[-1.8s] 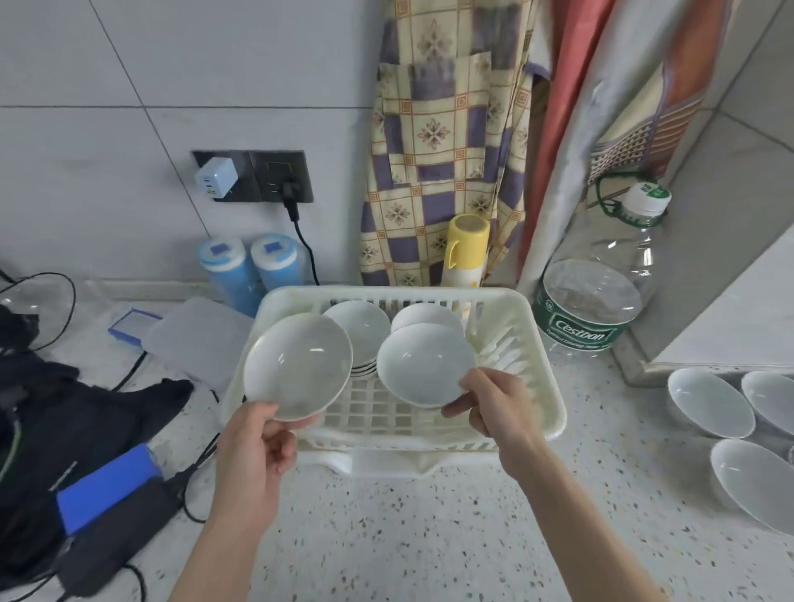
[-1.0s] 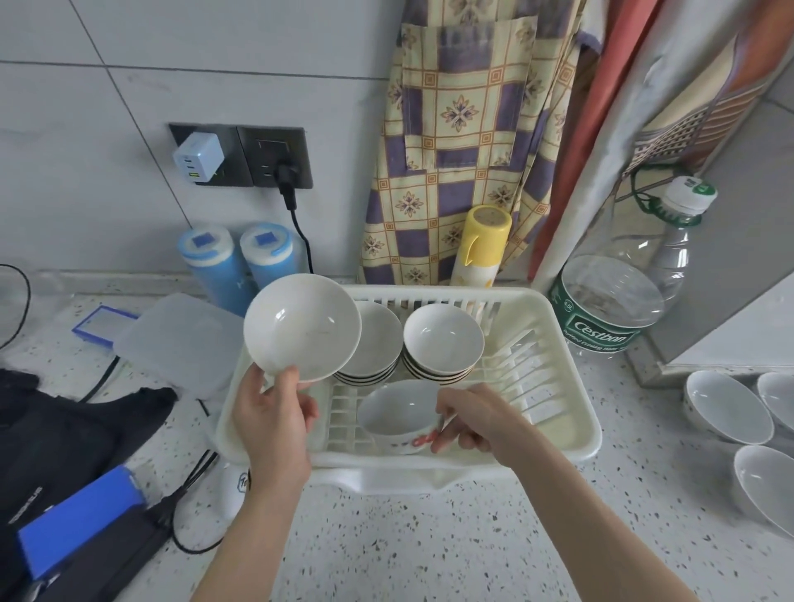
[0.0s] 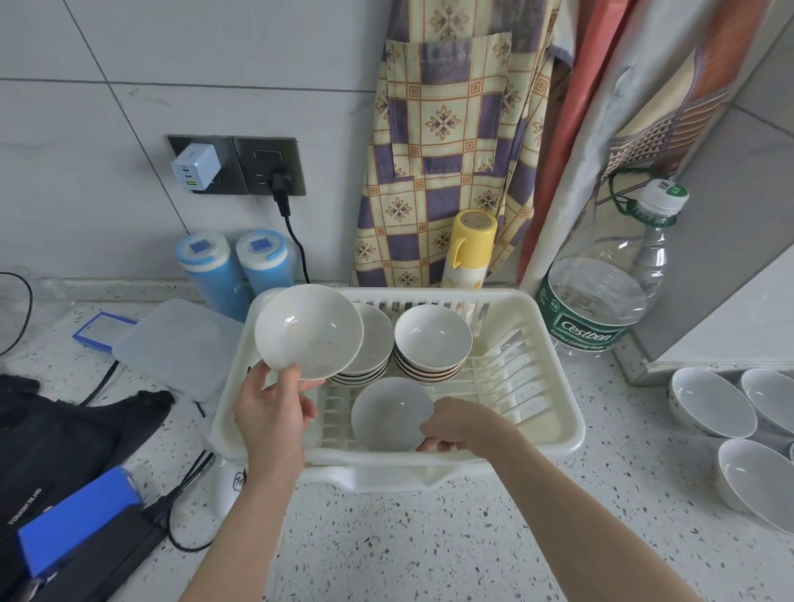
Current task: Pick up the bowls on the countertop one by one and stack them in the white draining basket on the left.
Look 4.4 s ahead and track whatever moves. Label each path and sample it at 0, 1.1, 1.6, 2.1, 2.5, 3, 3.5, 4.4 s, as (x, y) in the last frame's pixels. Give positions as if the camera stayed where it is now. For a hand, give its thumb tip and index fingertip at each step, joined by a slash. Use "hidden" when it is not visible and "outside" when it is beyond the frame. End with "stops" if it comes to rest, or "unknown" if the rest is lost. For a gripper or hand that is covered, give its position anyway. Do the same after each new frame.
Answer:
white bowl with red pattern: (392, 416) (398, 443) hidden hidden hidden hidden hidden hidden
white bowl with red flower print: (309, 333) (392, 400) (396, 414) stops
left hand: (295, 367)/(299, 355) (356, 381)/(356, 409) (359, 393)/(362, 410) (360, 416)/(363, 403) (358, 421)/(358, 403) (355, 412)/(355, 397) (358, 410)/(355, 393) (385, 445)/(368, 394)
right hand: (435, 431)/(424, 445) (437, 399)/(442, 405) (439, 404)/(430, 419) (433, 411)/(426, 420) (436, 420)/(419, 410) (430, 412)/(433, 392) (423, 407)/(437, 390) (412, 439)/(430, 391)

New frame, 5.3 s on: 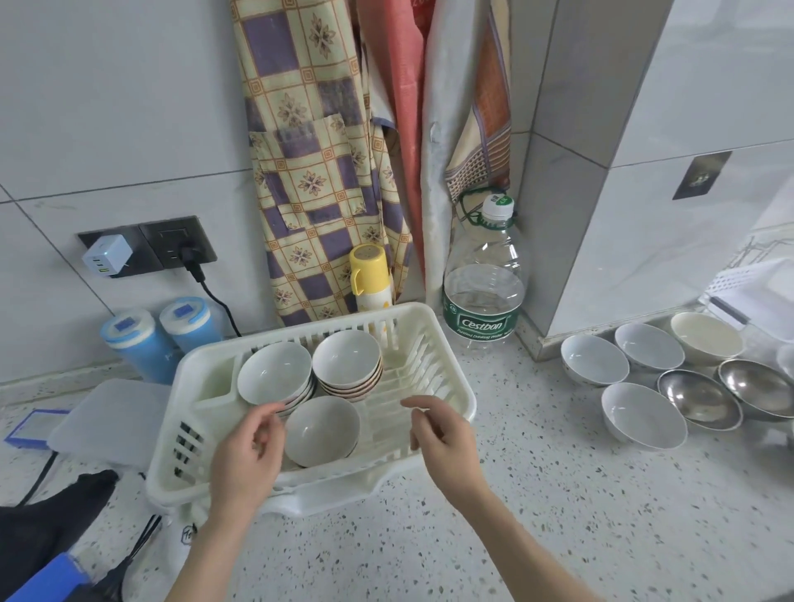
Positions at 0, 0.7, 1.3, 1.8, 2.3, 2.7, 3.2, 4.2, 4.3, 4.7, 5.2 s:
white ceramic bowl: (643, 416) (643, 416) (642, 415) (632, 418) (570, 410) (554, 419) (542, 425) (274, 442) (262, 442) (225, 392) (234, 382)
white ceramic bowl: (594, 360) (594, 360) (594, 360) (594, 360) (594, 360) (596, 358) (607, 370) (377, 390) (358, 398) (326, 409) (324, 423)
left hand: (278, 422)/(286, 411) (571, 484)/(580, 482) (634, 433)/(623, 430) (627, 445)/(627, 433) (571, 441)/(569, 430) (559, 449)/(550, 438) (550, 463)/(542, 446) (266, 491)/(282, 475) (253, 488)/(268, 477) (222, 435)/(232, 431) (228, 426)/(232, 412)
right hand: (420, 414)/(399, 404) (654, 444)/(641, 432) (704, 415)/(691, 401) (690, 405)/(681, 398) (618, 385)/(613, 392) (611, 383)/(601, 380) (627, 404)/(613, 401) (413, 398)/(402, 402) (394, 402)/(389, 412) (363, 403)/(357, 397) (357, 406)/(356, 398)

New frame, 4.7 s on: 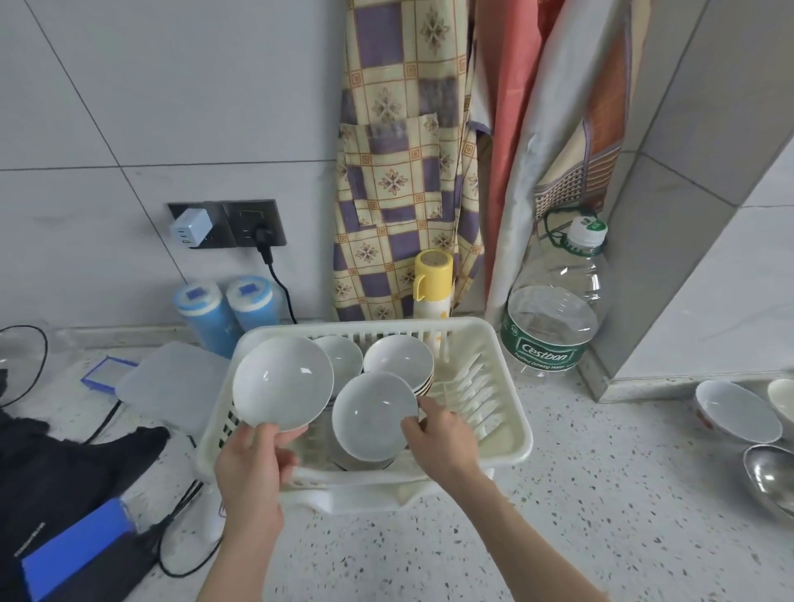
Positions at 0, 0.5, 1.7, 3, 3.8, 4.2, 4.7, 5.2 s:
white ceramic bowl: (283, 382) (289, 371) (366, 419) (363, 429) (362, 428) (360, 429) (366, 423) (366, 423)
white ceramic bowl: (375, 416) (370, 428) (362, 465) hidden hidden hidden hidden hidden
left hand: (275, 425)/(284, 422) (279, 416)/(285, 402) (337, 430)/(342, 419) (332, 436)/(340, 416) (318, 429)/(333, 428) (318, 434)/(336, 432) (325, 415)/(326, 400) (412, 447)/(431, 450)
right hand: (412, 417)/(406, 409) (405, 418)/(403, 408) (409, 417)/(415, 432) (401, 420)/(407, 435) (404, 429)/(411, 453) (402, 433)/(413, 456) (411, 411)/(411, 439) (553, 478)/(535, 480)

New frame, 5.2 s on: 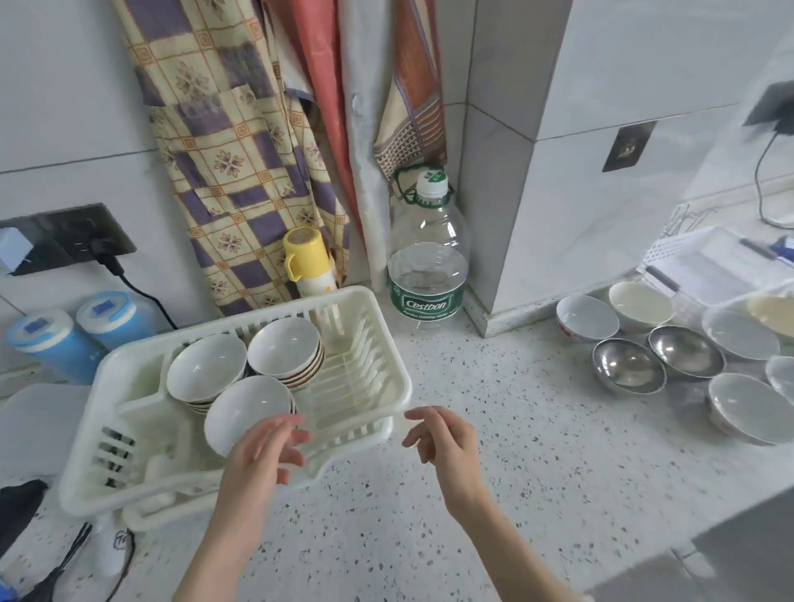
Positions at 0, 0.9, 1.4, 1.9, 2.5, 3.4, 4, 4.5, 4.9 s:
large off-white ceramic bowl: (751, 410) (751, 410) (751, 411) (740, 401) (697, 385) (309, 453) (220, 459) (230, 454) (237, 451)
bluish-white ceramic bowl: (783, 376) (783, 376) (783, 376) outside (777, 359) (361, 350) (319, 392) (315, 401) (323, 401)
left hand: (287, 422)/(304, 419) (733, 431)/(690, 418) (736, 434)/(722, 414) (724, 425)/(708, 402) (683, 419)/(662, 393) (282, 518)/(302, 492) (194, 516)/(210, 490) (199, 504)/(214, 478) (209, 498)/(221, 473)
right hand: (421, 412)/(402, 418) outside outside outside (786, 398)/(782, 392) (400, 358)/(389, 361) (359, 379)/(366, 388) (355, 391)/(357, 393) (368, 386)/(367, 375)

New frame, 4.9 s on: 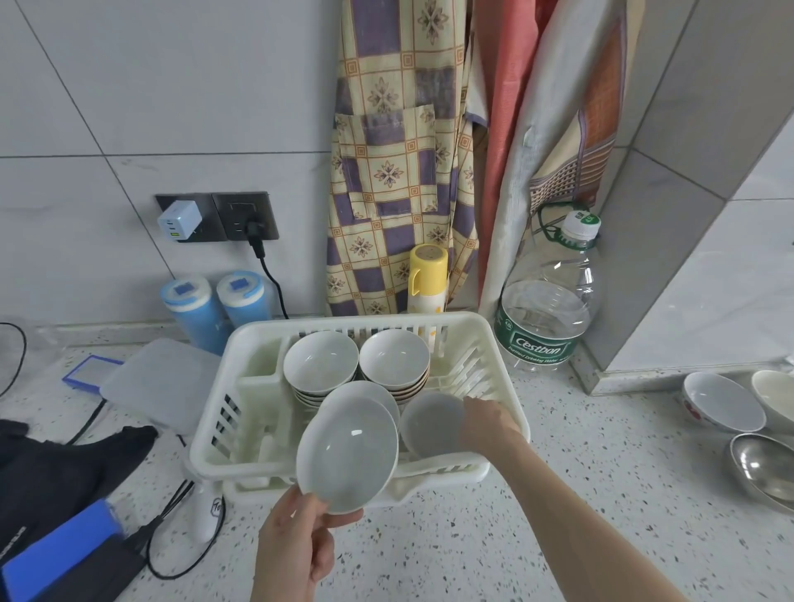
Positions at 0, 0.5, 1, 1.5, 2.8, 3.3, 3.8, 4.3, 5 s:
large off-white ceramic bowl: (347, 454) (387, 416) (440, 396) (439, 412) (434, 419) (442, 420) stops
bluish-white ceramic bowl: (434, 425) (457, 435) (457, 435) hidden hidden hidden hidden hidden hidden
left hand: (321, 496)/(334, 473) (353, 455)/(366, 433) (410, 410)/(408, 392) (422, 446)/(423, 429) (434, 452)/(434, 438) (444, 509)/(461, 501) (643, 510)/(663, 515) (717, 435)/(716, 435) (699, 425)/(710, 427)
right hand: (473, 419)/(469, 407) (479, 385)/(468, 406) (480, 403)/(478, 410) (480, 404)/(473, 389) (468, 403)/(474, 416) (509, 423)/(491, 412) (738, 501)/(718, 485) outside outside

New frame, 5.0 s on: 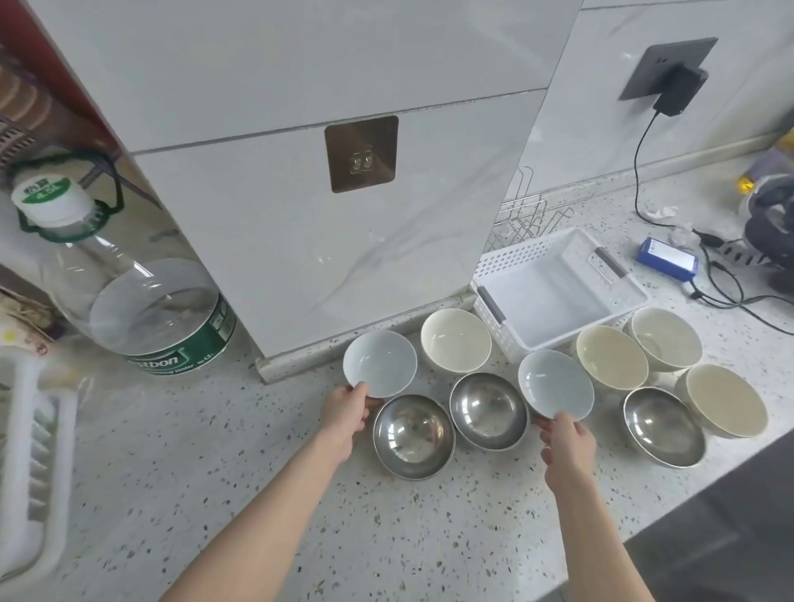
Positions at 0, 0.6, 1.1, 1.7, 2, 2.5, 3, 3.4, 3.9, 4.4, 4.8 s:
pale blue-white bowl with red motif: (380, 364) (329, 405) (89, 524) outside outside outside outside outside outside outside outside
pale blue-white ceramic bowl: (556, 385) (554, 393) (324, 412) outside outside outside outside outside hidden hidden hidden
left hand: (364, 395)/(374, 394) (314, 449)/(328, 437) outside/(99, 571) outside outside outside outside outside outside outside outside
right hand: (558, 422)/(550, 415) (552, 439)/(545, 429) (337, 480)/(320, 477) outside outside outside outside outside/(14, 511) outside outside outside

